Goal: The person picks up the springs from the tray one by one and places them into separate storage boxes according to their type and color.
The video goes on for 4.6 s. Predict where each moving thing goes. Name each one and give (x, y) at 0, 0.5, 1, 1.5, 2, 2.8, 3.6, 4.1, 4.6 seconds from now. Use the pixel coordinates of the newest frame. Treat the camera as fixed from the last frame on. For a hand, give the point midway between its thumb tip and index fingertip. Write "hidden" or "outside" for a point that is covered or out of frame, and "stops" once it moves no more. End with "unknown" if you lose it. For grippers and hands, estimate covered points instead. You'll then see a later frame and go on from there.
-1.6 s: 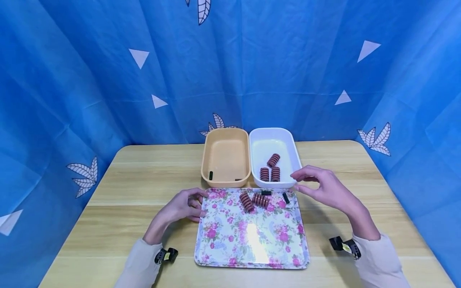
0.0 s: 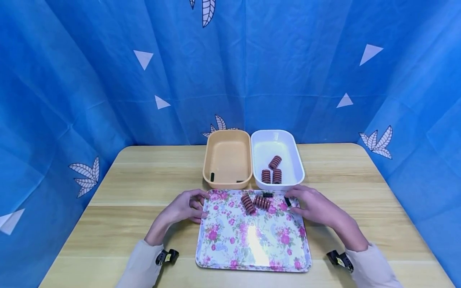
small dark green spring: (287, 202) (289, 202) (291, 202) (290, 203) (289, 203) (286, 194) (277, 181) (271, 174) (266, 169)
right hand: (286, 203) (285, 204) (286, 205) (285, 206) (285, 205) (282, 197) (274, 183) (267, 176) (262, 172)

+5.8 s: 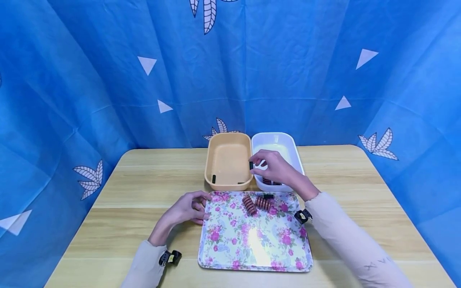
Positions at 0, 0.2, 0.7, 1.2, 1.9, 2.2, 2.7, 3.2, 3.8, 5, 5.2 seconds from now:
small dark green spring: (251, 166) (249, 167) (241, 166) (234, 169) (229, 172) (227, 173) (225, 177) (217, 179) stops
right hand: (246, 168) (244, 168) (236, 168) (230, 171) (225, 174) (222, 176) (222, 178) (225, 174) (230, 175) (249, 189) (250, 191)

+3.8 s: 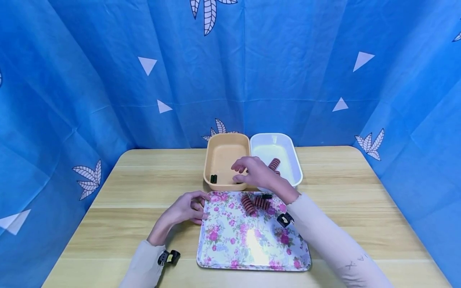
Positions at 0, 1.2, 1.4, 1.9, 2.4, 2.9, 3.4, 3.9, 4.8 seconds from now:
right hand: (230, 175) (248, 189) (249, 190) (246, 198) (245, 203) (244, 207) stops

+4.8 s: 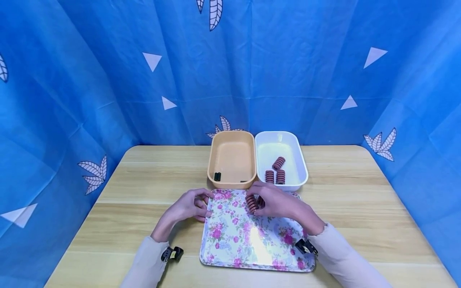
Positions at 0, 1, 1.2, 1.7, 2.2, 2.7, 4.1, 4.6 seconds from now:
large red spring: (252, 204) (266, 196) (269, 194) (276, 188) (291, 179) (298, 172) (294, 170) (293, 171)
right hand: (246, 206) (262, 197) (266, 195) (274, 190) (289, 181) (297, 174) (292, 171) (289, 172)

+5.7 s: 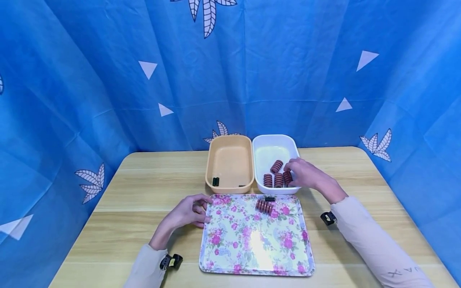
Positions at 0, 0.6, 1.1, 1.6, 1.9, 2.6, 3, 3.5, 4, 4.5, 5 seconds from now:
right hand: (285, 180) (285, 173) (288, 178) (285, 185) (283, 188) (276, 201) (273, 204) stops

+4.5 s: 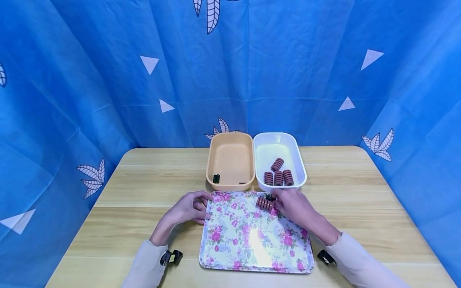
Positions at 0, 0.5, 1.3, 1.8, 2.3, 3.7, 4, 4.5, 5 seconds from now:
small dark green spring: (271, 198) (273, 198) (279, 198) (277, 193) (273, 186) (246, 172) (240, 171) (232, 172) (228, 178)
right hand: (272, 202) (273, 202) (279, 200) (279, 195) (274, 186) (246, 172) (240, 170) (231, 170) (226, 175)

